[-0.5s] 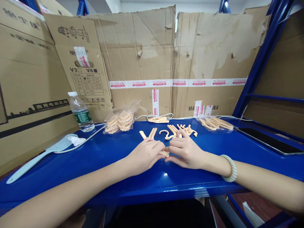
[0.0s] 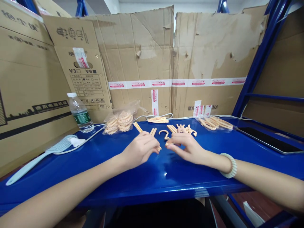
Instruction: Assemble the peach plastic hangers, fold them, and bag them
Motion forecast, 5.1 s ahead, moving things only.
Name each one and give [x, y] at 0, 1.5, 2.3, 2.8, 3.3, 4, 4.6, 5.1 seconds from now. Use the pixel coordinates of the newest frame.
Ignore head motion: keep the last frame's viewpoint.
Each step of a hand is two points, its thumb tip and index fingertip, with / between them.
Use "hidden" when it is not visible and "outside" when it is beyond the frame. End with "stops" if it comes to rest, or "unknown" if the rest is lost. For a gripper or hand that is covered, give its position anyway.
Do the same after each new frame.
peach plastic hanger hook: hidden [175, 127] [169, 130] [165, 131] [163, 130] stops
peach folding hanger: [158, 121] [158, 121] [158, 121] [158, 121] [158, 121] [162, 114] [164, 140] [160, 134]
left hand: [158, 146]/[157, 152] [156, 145]/[159, 141] [155, 143]/[158, 138] [154, 141]/[157, 139] [155, 125]/[157, 121] [156, 121]/[156, 118] [162, 140]/[160, 133] [152, 125]/[151, 128]
right hand: [167, 147]/[167, 149] [172, 127]/[170, 127] [173, 136]/[172, 135] [169, 138]/[166, 139] [172, 133]/[171, 134] [178, 124]/[177, 120] [171, 137]/[173, 140] [175, 127]/[176, 129]

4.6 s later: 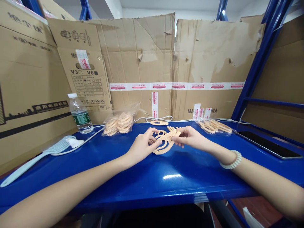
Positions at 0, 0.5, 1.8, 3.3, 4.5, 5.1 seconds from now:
peach folding hanger: [164, 143] [160, 137] [158, 158] [151, 149] [158, 146] [157, 145]
small peach plastic clip: hidden hidden hidden [189, 119] [191, 130] hidden
left hand: [162, 143]/[160, 135] [152, 128]/[150, 131] [166, 147]/[164, 156] [160, 135]/[162, 138] [164, 145]/[162, 139] [158, 139]/[160, 141]
right hand: [170, 140]/[172, 143] [174, 130]/[175, 132] [170, 146]/[169, 146] [191, 125]/[188, 121] [165, 161]/[162, 155] [167, 154]/[165, 152]

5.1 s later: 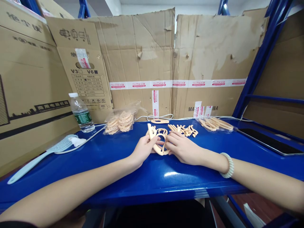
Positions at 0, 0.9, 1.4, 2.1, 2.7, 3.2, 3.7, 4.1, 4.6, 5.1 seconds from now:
peach folding hanger: [157, 142] [157, 143] [157, 142] [157, 142] [158, 138] [157, 140] [155, 148] [152, 151] [151, 152] [155, 147]
left hand: [159, 137]/[160, 138] [157, 138]/[158, 144] [157, 138]/[159, 143] [158, 136]/[161, 139] [162, 138]/[163, 139] [160, 140]/[161, 134] [163, 145]/[160, 149] [161, 141]/[159, 147] [155, 135]/[157, 139] [154, 133]/[155, 135]
right hand: [168, 151]/[166, 150] [176, 129]/[173, 131] [172, 137]/[169, 137] [169, 150]/[161, 148] [170, 139]/[161, 133] [170, 134]/[170, 136] [167, 144]/[168, 151] [169, 142]/[174, 149] [188, 128]/[185, 133] [166, 166]/[160, 154]

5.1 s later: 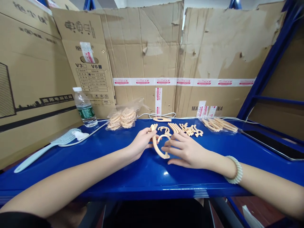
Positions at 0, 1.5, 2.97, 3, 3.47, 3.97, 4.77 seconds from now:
peach folding hanger: [157, 144] [151, 129] [150, 131] stops
left hand: [157, 131]/[157, 133] [160, 138]/[161, 143] [153, 140]/[157, 134] [154, 139]/[158, 134] stops
right hand: [168, 164]/[162, 152] [172, 139]/[171, 138] [180, 126]/[177, 123] [182, 126]/[179, 123] [192, 139]/[184, 132] [200, 136]/[188, 123] [199, 137]/[184, 131]

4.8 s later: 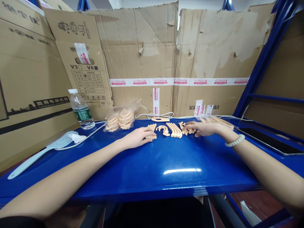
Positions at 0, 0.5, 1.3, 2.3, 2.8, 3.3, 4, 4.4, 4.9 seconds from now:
peach folding hanger: [161, 119] [161, 119] [160, 118] [167, 140] [162, 132] [165, 144] [160, 149] [158, 156] [153, 150]
left hand: [152, 140]/[157, 136] [154, 138]/[157, 134] [153, 137]/[156, 134] [166, 141]/[166, 141] [155, 125]/[153, 130] [170, 145]/[163, 147] [167, 142]/[167, 150] [169, 146]/[167, 155] [164, 137]/[167, 137]
right hand: [196, 136]/[182, 131] [192, 125]/[183, 123] [164, 122]/[166, 120] [170, 133]/[167, 129] [174, 128]/[177, 130] [172, 135]/[174, 131] [170, 140]/[169, 141] [175, 142]/[172, 150] [193, 122]/[189, 118]

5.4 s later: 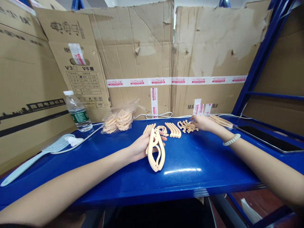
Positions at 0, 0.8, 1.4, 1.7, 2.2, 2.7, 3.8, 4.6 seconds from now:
peach folding hanger: [156, 149] [159, 143] [154, 140] [155, 142] stops
peach plastic hanger arm: hidden hidden [181, 128] [189, 117] [179, 128] [178, 128] hidden hidden
left hand: [161, 137]/[162, 134] [160, 134]/[163, 135] [154, 132]/[156, 138] [156, 134]/[158, 142] [156, 134]/[159, 143] [157, 133]/[158, 141] [159, 133]/[160, 133] [159, 138]/[162, 132]
right hand: [191, 122]/[189, 122] [165, 153]/[164, 151] [171, 144]/[170, 149] [181, 125]/[178, 124] [183, 132]/[179, 134] [184, 136]/[182, 136] [169, 150]/[165, 151] [169, 133]/[168, 133]

